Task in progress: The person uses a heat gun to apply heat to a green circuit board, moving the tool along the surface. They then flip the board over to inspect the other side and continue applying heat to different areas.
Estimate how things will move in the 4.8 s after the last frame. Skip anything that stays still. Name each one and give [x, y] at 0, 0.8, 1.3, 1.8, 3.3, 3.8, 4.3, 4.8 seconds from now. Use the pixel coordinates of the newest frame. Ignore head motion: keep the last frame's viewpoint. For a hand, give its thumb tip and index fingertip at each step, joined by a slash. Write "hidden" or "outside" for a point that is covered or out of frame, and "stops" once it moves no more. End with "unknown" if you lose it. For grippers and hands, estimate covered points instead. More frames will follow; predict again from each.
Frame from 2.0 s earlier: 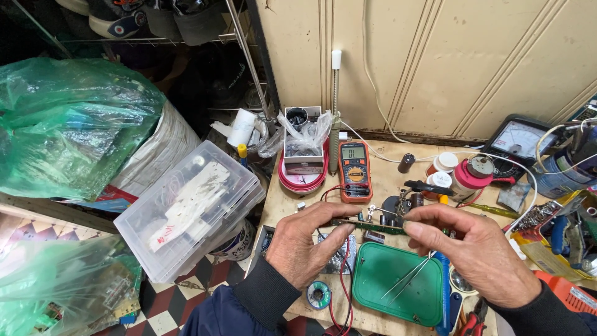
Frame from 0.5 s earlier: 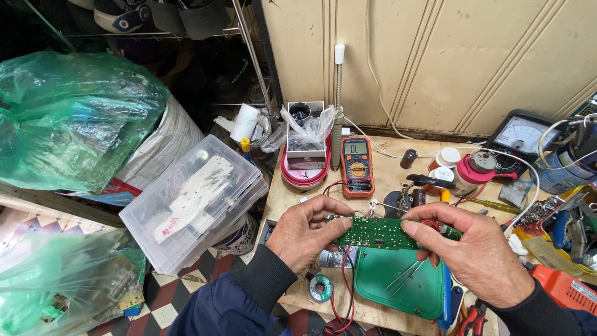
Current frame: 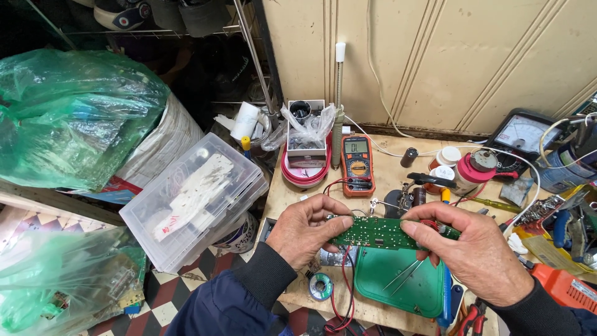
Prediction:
long green and tan circuit board: [392, 233] [392, 230] [386, 228] [380, 228] [380, 230] stops
left hand: [350, 221]/[349, 218] [331, 198]/[348, 212] [339, 215]/[342, 213] [329, 215]/[333, 208] [349, 235]/[338, 213] stops
right hand: [405, 226]/[402, 225] [407, 223]/[404, 225] [414, 210]/[406, 217] [429, 201]/[410, 214] [423, 211]/[409, 211] [420, 213]/[407, 212] stops

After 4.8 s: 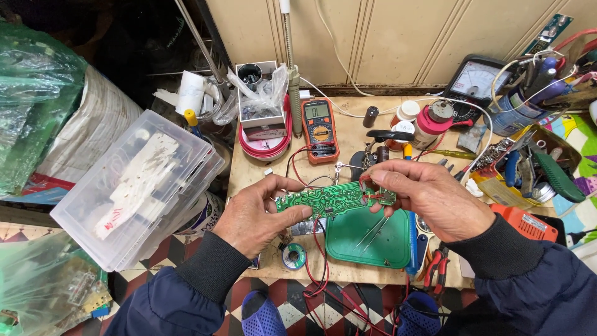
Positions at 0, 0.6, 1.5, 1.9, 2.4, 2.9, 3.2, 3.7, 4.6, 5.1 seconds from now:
long green and tan circuit board: [335, 199] [335, 199] [335, 199] [333, 201] [337, 191] [332, 192] [336, 190] [342, 187] [347, 195] [347, 202]
left hand: [305, 210]/[293, 187] [306, 212]/[294, 190] [306, 210]/[302, 193] [286, 169]/[302, 192] [307, 200]/[314, 194] [317, 217]/[315, 178] [318, 215]/[316, 176] [314, 211]/[316, 174] [343, 217]/[326, 186] [340, 218]/[340, 201]
right hand: [374, 174]/[362, 174] [372, 176]/[360, 176] [372, 179]/[362, 181] [375, 186]/[363, 183] [380, 186]/[360, 156] [379, 181]/[367, 152] [379, 178]/[366, 154] [374, 190]/[369, 173] [363, 199]/[362, 182] [362, 206]/[355, 189]

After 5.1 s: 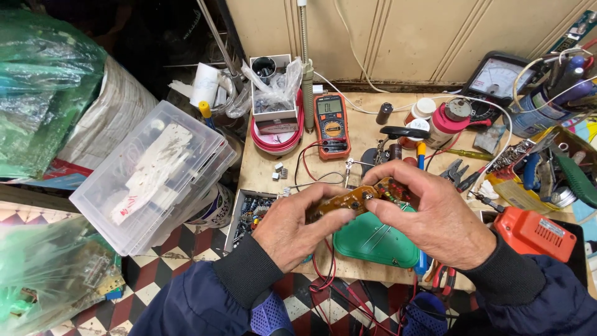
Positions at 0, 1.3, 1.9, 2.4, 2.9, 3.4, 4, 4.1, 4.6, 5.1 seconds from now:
long green and tan circuit board: [356, 200] [335, 269] [334, 274] [337, 276] [338, 271] [355, 288] [344, 281] stops
left hand: [349, 216]/[350, 199] [349, 293]/[348, 277] [346, 294]/[350, 297] [348, 295]/[352, 300] [349, 291]/[354, 286] [341, 282]/[349, 271] [332, 281]/[338, 263] [334, 281]/[337, 263] [343, 281]/[337, 264] [338, 279]/[337, 263]
right hand: [371, 205]/[365, 187] [354, 289]/[352, 276] [353, 288]/[353, 279] [354, 286]/[355, 282] [357, 289]/[357, 275] [399, 296]/[392, 286] [383, 302]/[376, 292] [382, 302]/[374, 293] [377, 305]/[370, 294] [381, 300]/[370, 291]

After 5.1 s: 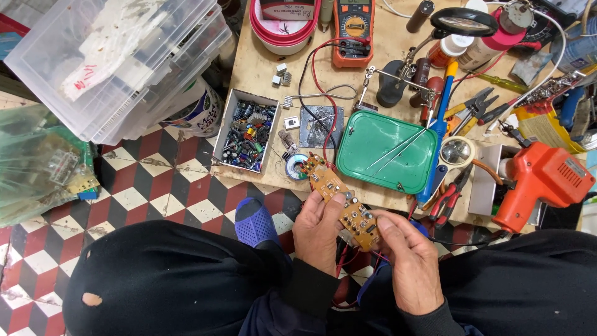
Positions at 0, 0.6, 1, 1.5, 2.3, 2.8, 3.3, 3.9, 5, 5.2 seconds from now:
long green and tan circuit board: [341, 202] [339, 198] [346, 198] [349, 201] [340, 198] [353, 191] stops
left hand: [339, 197]/[338, 181] [338, 197]/[337, 180] [346, 200]/[345, 183] [346, 199]/[343, 182] [336, 196]/[335, 178] [343, 208]/[342, 195] [345, 210]/[343, 197] [351, 213]/[347, 198] stops

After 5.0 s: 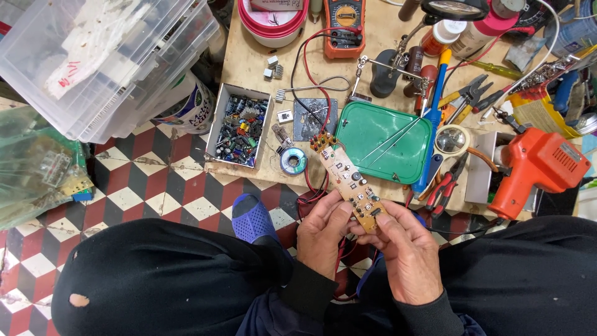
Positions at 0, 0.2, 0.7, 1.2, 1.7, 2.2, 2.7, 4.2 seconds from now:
long green and tan circuit board: [350, 182] [350, 181] [348, 181] [345, 183] [342, 183] [338, 184] [338, 183] [416, 197]
left hand: [347, 207]/[339, 191] [348, 208]/[341, 189] [335, 199]/[337, 187] [333, 195]/[333, 188] [331, 195]/[330, 187] [326, 194]/[328, 187] [326, 194]/[329, 187] [362, 223]/[360, 218]
right hand: [380, 216]/[374, 201] [381, 215]/[374, 201] [383, 217]/[375, 200] [379, 218]/[374, 202] [372, 220]/[365, 206] [367, 222]/[360, 208] [366, 223]/[359, 209] [459, 183]/[442, 167]

